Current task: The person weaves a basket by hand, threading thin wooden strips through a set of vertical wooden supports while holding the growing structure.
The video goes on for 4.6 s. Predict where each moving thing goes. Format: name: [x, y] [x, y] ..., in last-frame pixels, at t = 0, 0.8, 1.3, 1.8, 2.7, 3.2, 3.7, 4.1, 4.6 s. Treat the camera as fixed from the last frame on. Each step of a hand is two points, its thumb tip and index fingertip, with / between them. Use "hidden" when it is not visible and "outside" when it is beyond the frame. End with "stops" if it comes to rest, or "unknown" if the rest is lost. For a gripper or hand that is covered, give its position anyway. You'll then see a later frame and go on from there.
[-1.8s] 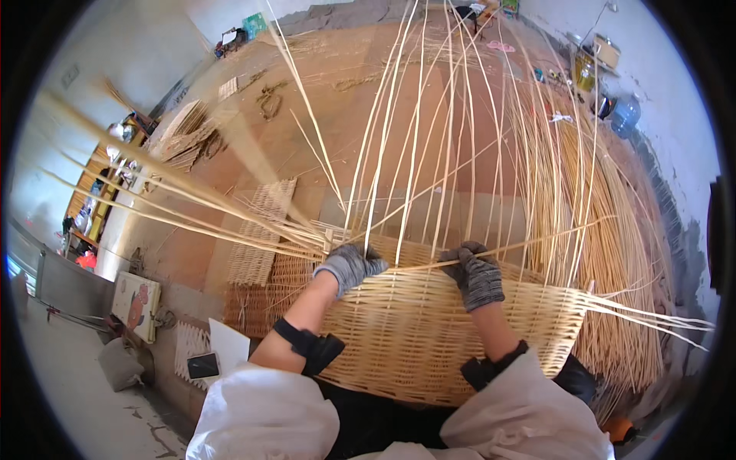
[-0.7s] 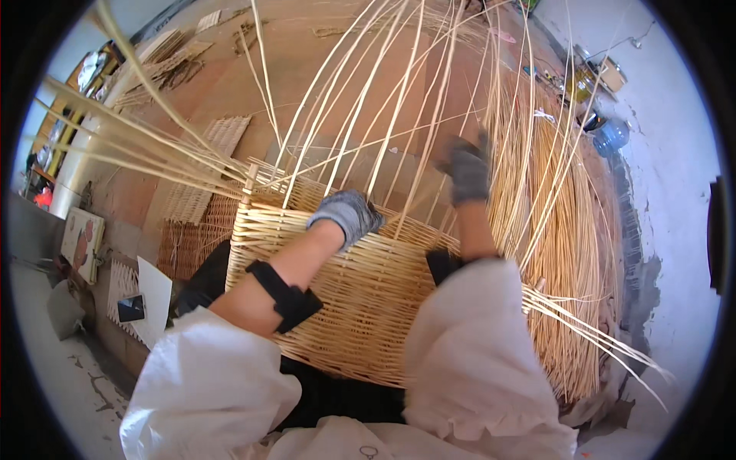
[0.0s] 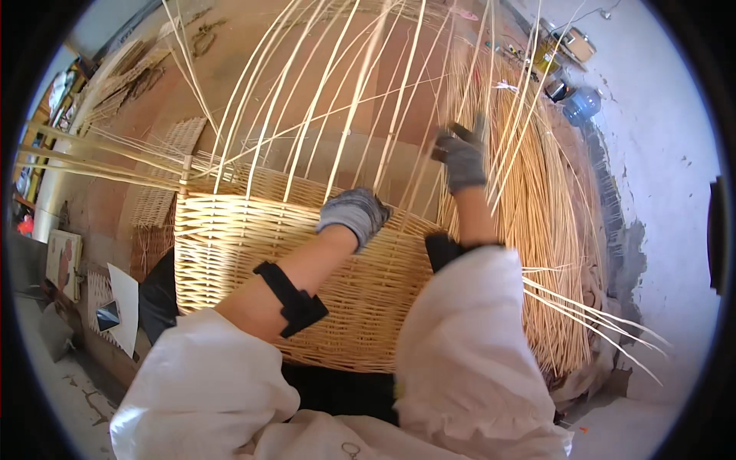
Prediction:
woven wicker basket: [322, 274] [325, 269] [275, 270] [248, 266] [291, 255] [288, 266] [290, 275] [315, 268] [311, 268]
left hand: [391, 208]/[368, 201] [454, 226]/[425, 219] [204, 203]/[190, 190] [229, 189]/[226, 171] [212, 192]/[196, 184] [277, 194]/[268, 158] [318, 207]/[298, 169] [325, 222]/[297, 181] [368, 234]/[357, 192]
right hand: [450, 149]/[463, 128] [506, 194]/[510, 181] [294, 220]/[295, 218] [161, 188]/[175, 175] [353, 173]/[352, 167] [345, 182]/[343, 176] [414, 216]/[405, 207] [369, 190]/[363, 187] [461, 198]/[456, 194]

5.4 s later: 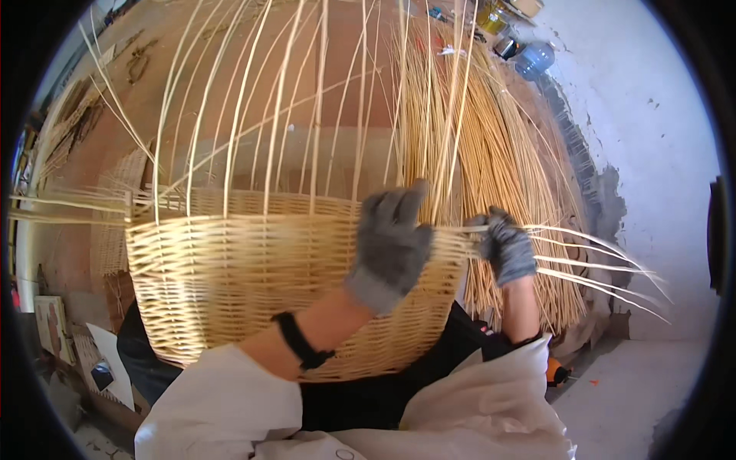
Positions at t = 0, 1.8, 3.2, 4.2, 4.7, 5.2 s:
woven wicker basket: [293, 282] [254, 284] [283, 291] [288, 291] [292, 289] [268, 286]
left hand: [430, 244]/[425, 199] [242, 238]/[220, 185] [263, 188]/[228, 188] [357, 234]/[332, 191] [411, 249]/[392, 199] [420, 254]/[413, 213]
right hand: [491, 206]/[489, 198] [262, 181]/[265, 165] [369, 193]/[350, 171] [388, 130]/[402, 109] [470, 211]/[473, 203] [506, 223]/[513, 209]

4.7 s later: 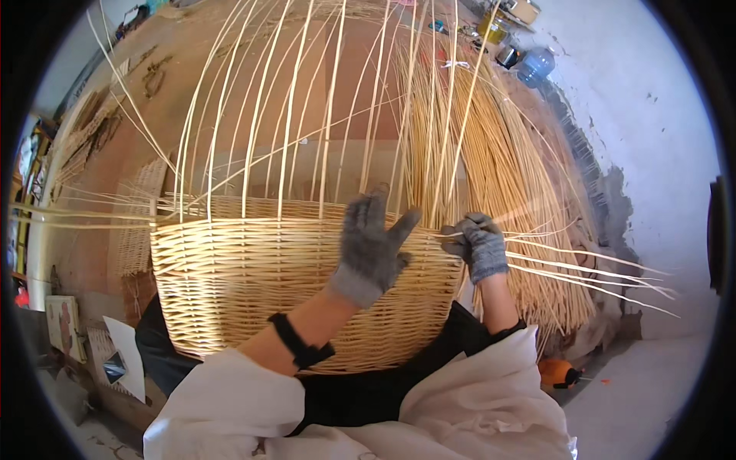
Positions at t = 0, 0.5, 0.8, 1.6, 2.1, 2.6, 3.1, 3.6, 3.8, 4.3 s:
woven wicker basket: [305, 285] [282, 285] [264, 289] [263, 282] [272, 272] [288, 283] [300, 288] [316, 280] [303, 281] [316, 286]
left hand: [412, 245]/[394, 202] [421, 252]/[413, 216] [193, 226]/[181, 217] [214, 209]/[217, 206] [180, 218]/[173, 213] [293, 235]/[269, 197] [354, 242]/[332, 197] [404, 245]/[392, 209] [418, 236]/[414, 203] [462, 255]/[452, 222]
right hand: [465, 212]/[468, 206] [502, 224]/[508, 211] [244, 240]/[254, 231] [252, 155]/[259, 151] [316, 168]/[310, 173] [329, 144]/[338, 135] [362, 160]/[364, 147] [423, 164]/[433, 138] [498, 210]/[497, 202] [523, 228]/[515, 224]

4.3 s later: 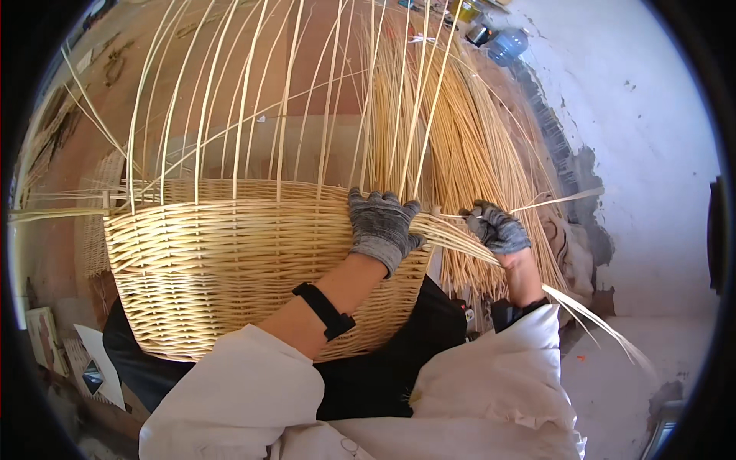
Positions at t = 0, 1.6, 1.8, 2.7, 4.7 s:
woven wicker basket: [265, 276] [226, 282] [216, 276] [222, 279] [241, 262]
left hand: [418, 235]/[405, 200] [134, 247]/[123, 231] [142, 232]/[125, 214] [209, 217]/[179, 181] [371, 224]/[358, 188]
right hand: [484, 205]/[475, 201] [274, 175]/[281, 170] [156, 173]/[155, 163] [194, 125]/[205, 103] [478, 197]/[486, 180]

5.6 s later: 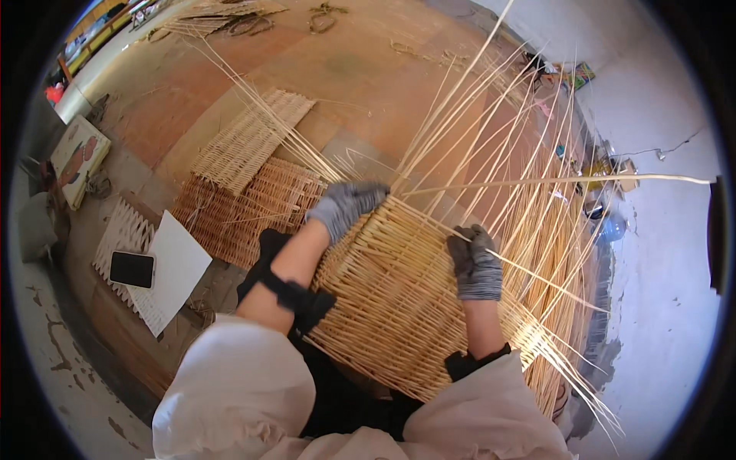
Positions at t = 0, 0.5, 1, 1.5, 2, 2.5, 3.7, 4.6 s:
woven wicker basket: [408, 293] [399, 300] [418, 317] [433, 313] [433, 317] [449, 313] [399, 301] [416, 312]
left hand: [390, 195]/[385, 182] [394, 207]/[378, 198] [459, 273]/[457, 236] [489, 304]/[490, 270] [514, 319]/[524, 293] [515, 319]/[526, 291] [393, 184]/[375, 198] [433, 260]/[411, 225]
right hand: [473, 224]/[472, 218] [473, 195]/[474, 185] [502, 195]/[507, 185] [541, 271]/[548, 261] [555, 313]/[557, 308] [557, 313]/[568, 309] [478, 161]/[458, 162] [482, 264]/[475, 258]

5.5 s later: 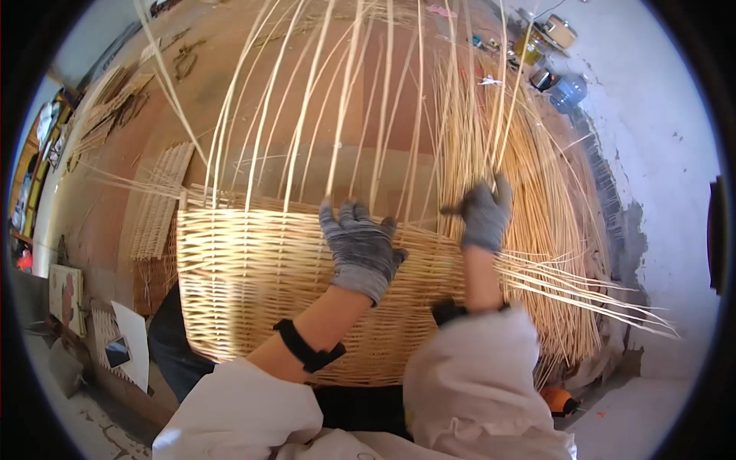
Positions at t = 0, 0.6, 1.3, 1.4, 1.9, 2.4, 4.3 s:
woven wicker basket: [333, 293] [348, 295] [372, 270] [377, 278] [324, 307] [323, 296] [288, 321]
left hand: [412, 241]/[392, 209] [458, 270]/[447, 223] [603, 294]/[600, 228] [678, 308]/[691, 218] [211, 236]/[221, 203] [280, 224]/[257, 169] [222, 218]/[218, 215]
right hand: [470, 186]/[473, 176] [474, 175]/[477, 149] [526, 304]/[517, 301] [565, 300]/[548, 293] [431, 266]/[423, 243] [363, 136]/[360, 124] [370, 144]/[367, 137]

